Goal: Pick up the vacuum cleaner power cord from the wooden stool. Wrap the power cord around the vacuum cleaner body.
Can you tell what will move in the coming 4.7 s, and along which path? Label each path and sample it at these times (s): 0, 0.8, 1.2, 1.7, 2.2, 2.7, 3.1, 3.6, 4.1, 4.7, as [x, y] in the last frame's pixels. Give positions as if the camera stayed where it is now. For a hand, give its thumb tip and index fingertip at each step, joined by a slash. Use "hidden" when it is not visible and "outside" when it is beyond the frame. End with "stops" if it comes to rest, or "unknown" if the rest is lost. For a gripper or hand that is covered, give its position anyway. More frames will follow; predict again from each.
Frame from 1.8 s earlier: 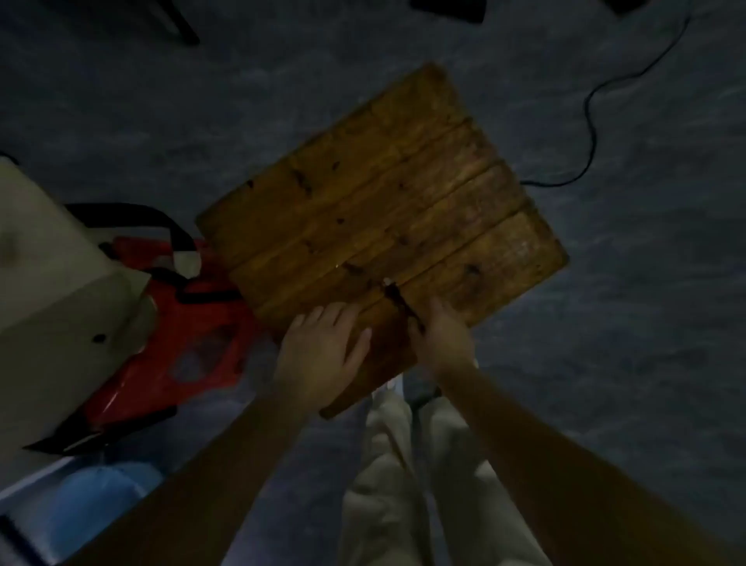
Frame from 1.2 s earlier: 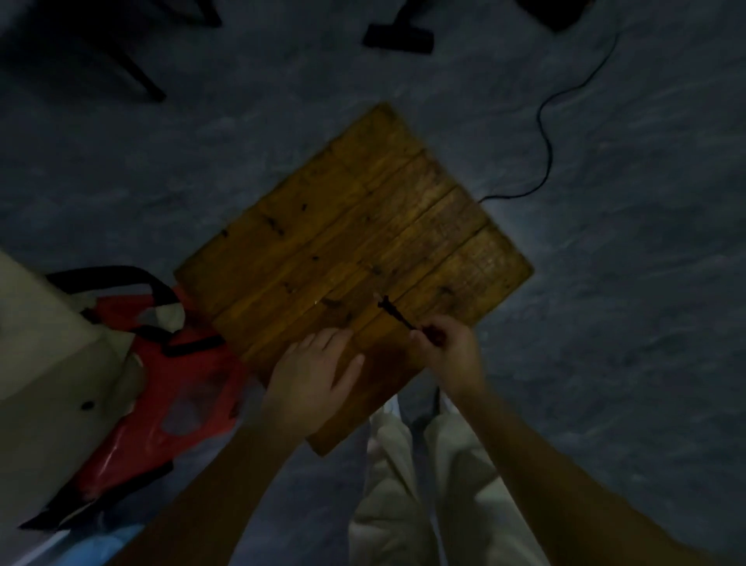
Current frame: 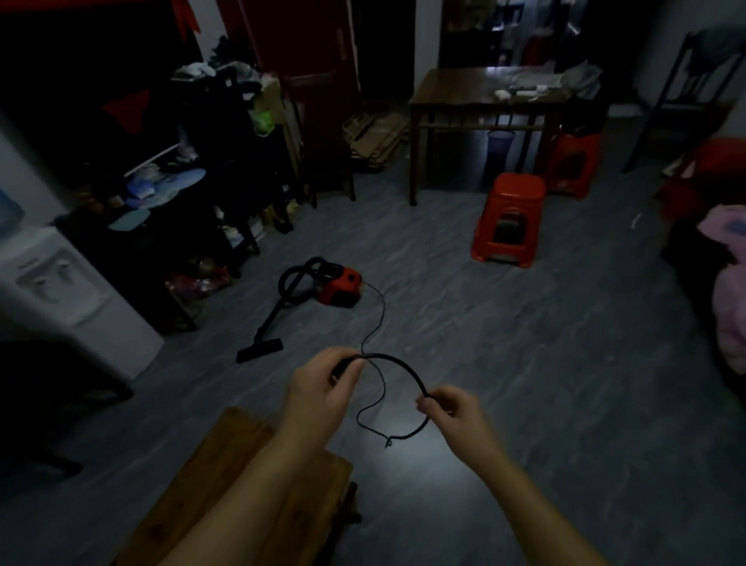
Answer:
black power cord with plug: [410, 373] [512, 260] [511, 218] [458, 182] [396, 171] [360, 169] [376, 164] [395, 166] [419, 194] [409, 252]
left hand: [360, 362]/[364, 361] [463, 242]/[465, 227] [470, 192]/[470, 193] [414, 163]/[417, 162] [353, 162]/[356, 163] [324, 158]/[328, 160] [342, 158]/[344, 161] [369, 169]/[371, 170] [394, 205]/[395, 206] [394, 268]/[394, 267]
right hand: [422, 402]/[417, 405] [502, 240]/[500, 239] [500, 197]/[499, 198] [448, 170]/[447, 173] [383, 152]/[381, 154] [351, 155]/[348, 157] [361, 157]/[360, 160] [383, 166]/[384, 167] [408, 194]/[409, 198] [401, 253]/[399, 255]

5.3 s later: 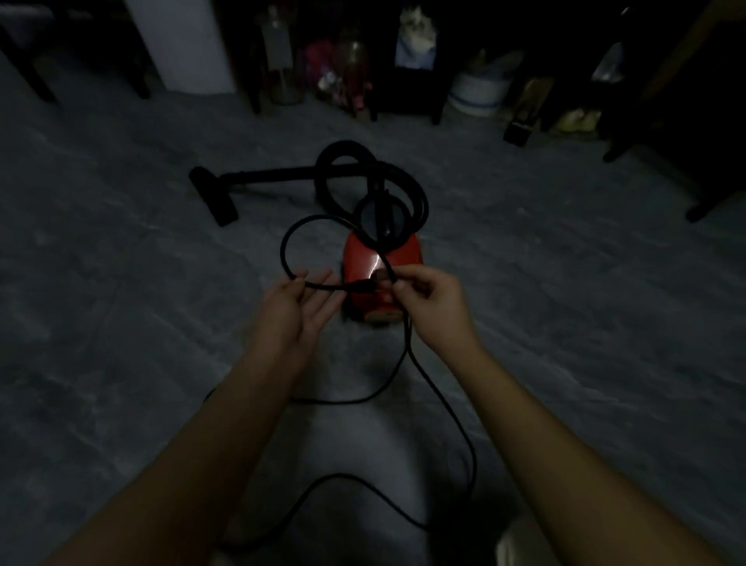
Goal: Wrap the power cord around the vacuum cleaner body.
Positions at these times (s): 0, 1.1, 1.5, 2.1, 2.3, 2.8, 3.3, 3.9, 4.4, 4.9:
black power cord with plug: [409, 350] [435, 328] [368, 338] [371, 352] [369, 352] [364, 385] [359, 373] [355, 356] [366, 335] [369, 349]
left hand: [303, 282]/[310, 273] [355, 280]/[350, 249] [363, 291]/[356, 256] [337, 263]/[344, 263] [333, 270]/[335, 268] [373, 317]/[366, 292] [368, 294]/[367, 280] [318, 257]/[313, 250] [338, 291]/[333, 272] [353, 291]/[355, 283]
right hand: [400, 286]/[394, 274] [404, 283]/[399, 262] [392, 291]/[389, 279] [386, 280]/[383, 269] [395, 280]/[387, 267] [367, 295]/[371, 276] [370, 287]/[373, 278] [358, 310]/[363, 279] [386, 290]/[384, 284] [388, 282]/[385, 277]

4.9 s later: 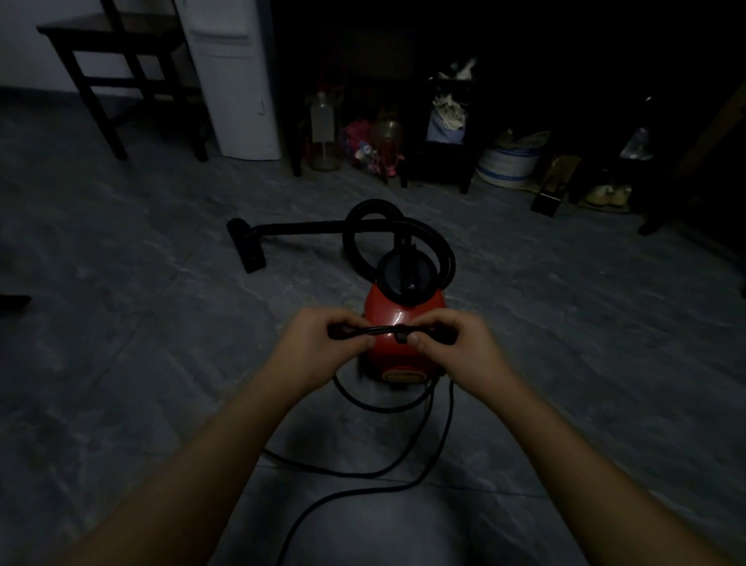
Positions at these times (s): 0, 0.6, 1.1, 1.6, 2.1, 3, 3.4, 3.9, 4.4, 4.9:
black power cord with plug: [382, 410] [380, 409] [367, 413] [361, 380] [374, 397] [360, 375] [359, 384] [368, 392] [374, 397] [370, 383]
left hand: [370, 341]/[373, 331] [359, 344]/[362, 336] [368, 355]/[374, 351] [349, 308]/[352, 301] [360, 341]/[365, 337] [341, 321]/[340, 315] [343, 326]/[348, 316] [344, 327]/[344, 323] [357, 335]/[361, 336] [366, 332]/[368, 334]
right hand: [409, 334]/[406, 327] [413, 332]/[405, 325] [388, 347]/[379, 338] [417, 318]/[413, 307] [404, 333]/[395, 328] [419, 315]/[408, 307] [416, 320]/[405, 314] [413, 328]/[402, 324] [411, 320]/[403, 317] [420, 318]/[412, 316]

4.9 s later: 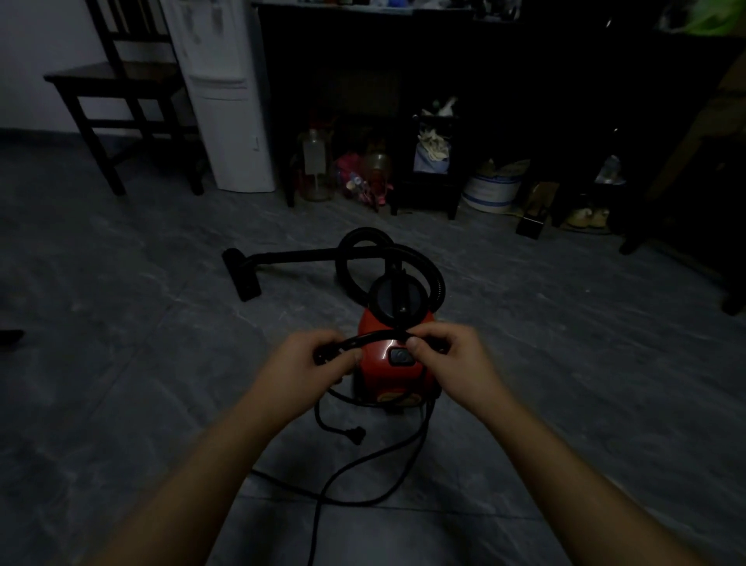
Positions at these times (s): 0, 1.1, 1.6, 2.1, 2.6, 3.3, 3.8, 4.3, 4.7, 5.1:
black power cord with plug: [364, 404] [359, 420] [354, 414] [353, 437] [349, 409] [360, 435] [354, 432] [333, 440] [325, 437] [325, 436]
left hand: [359, 354]/[360, 356] [343, 354]/[350, 347] [324, 327]/[330, 320] [329, 340]/[335, 336] [338, 345]/[343, 336] [341, 356]/[345, 347] [330, 339]/[331, 332] [297, 346]/[300, 337] [280, 325]/[283, 317] [295, 308]/[299, 300]
right hand: [410, 339]/[401, 338] [390, 346]/[384, 331] [400, 345]/[399, 323] [403, 354]/[401, 345] [397, 356]/[393, 348] [386, 362]/[380, 353] [399, 349]/[392, 344] [384, 394]/[379, 385] [358, 406]/[355, 401] [352, 419]/[349, 407]

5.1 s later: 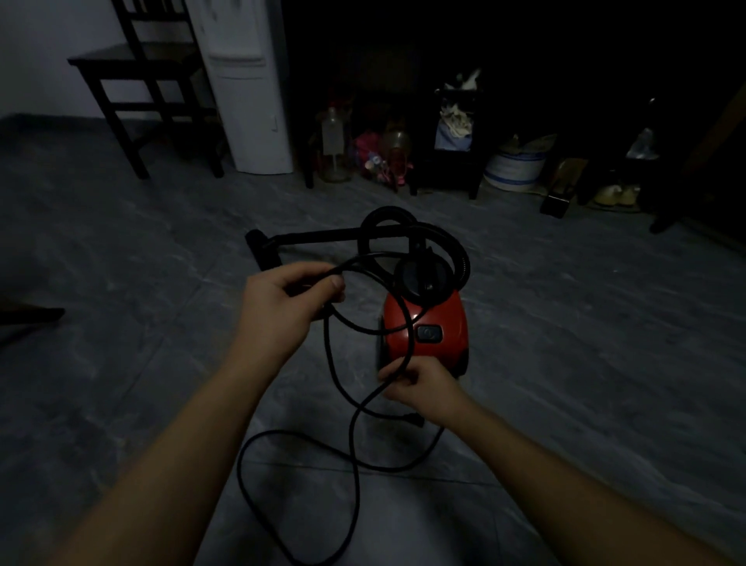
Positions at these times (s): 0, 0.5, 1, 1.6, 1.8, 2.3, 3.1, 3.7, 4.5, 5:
black power cord with plug: [364, 404] [374, 403] [377, 401] [361, 346] [369, 356] [385, 354] [392, 391] [393, 395] [395, 407] [413, 415]
left hand: [337, 279]/[340, 271] [358, 283]/[362, 276] [349, 275]/[352, 269] [291, 262]/[293, 254] [304, 269]/[306, 260] [339, 305]/[343, 301] [363, 318]/[362, 319] [375, 311]/[376, 311] [375, 318]/[370, 309] [387, 348]/[388, 320]
right hand: [385, 390]/[382, 379] [377, 406]/[374, 397] [377, 413]/[373, 407] [439, 369]/[448, 374] [456, 368]/[453, 369] [458, 337]/[448, 334] [420, 324]/[419, 321] [419, 325]/[424, 327] [416, 327]/[410, 314] [408, 346]/[402, 341]

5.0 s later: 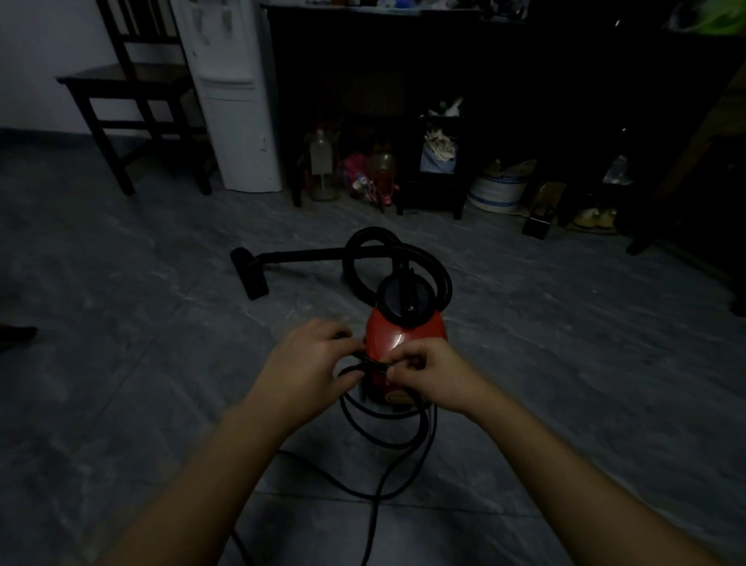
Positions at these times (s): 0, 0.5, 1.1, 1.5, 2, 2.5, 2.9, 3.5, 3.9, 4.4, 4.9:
black power cord with plug: [387, 443] [378, 436] [384, 423] [383, 413] [381, 398] [381, 409] [377, 409] [377, 410] [382, 414] [387, 423] [385, 421]
left hand: [362, 373]/[363, 345] [355, 348]/[351, 352] [353, 361]/[347, 366] [365, 339]/[372, 336] [361, 325]/[360, 320] [370, 358]/[377, 349] [372, 354]/[381, 342] [339, 320]/[341, 318] [354, 348]/[353, 332] [371, 361]/[377, 348] [371, 357]/[371, 355]
right hand: [384, 371]/[376, 367] [393, 344]/[382, 348] [406, 345]/[397, 346] [404, 336]/[395, 332] [411, 329]/[400, 332] [397, 348]/[391, 349] [387, 346]/[382, 345] [411, 328]/[401, 332] [411, 329]/[403, 334] [395, 349]/[383, 349] [396, 340]/[388, 341]

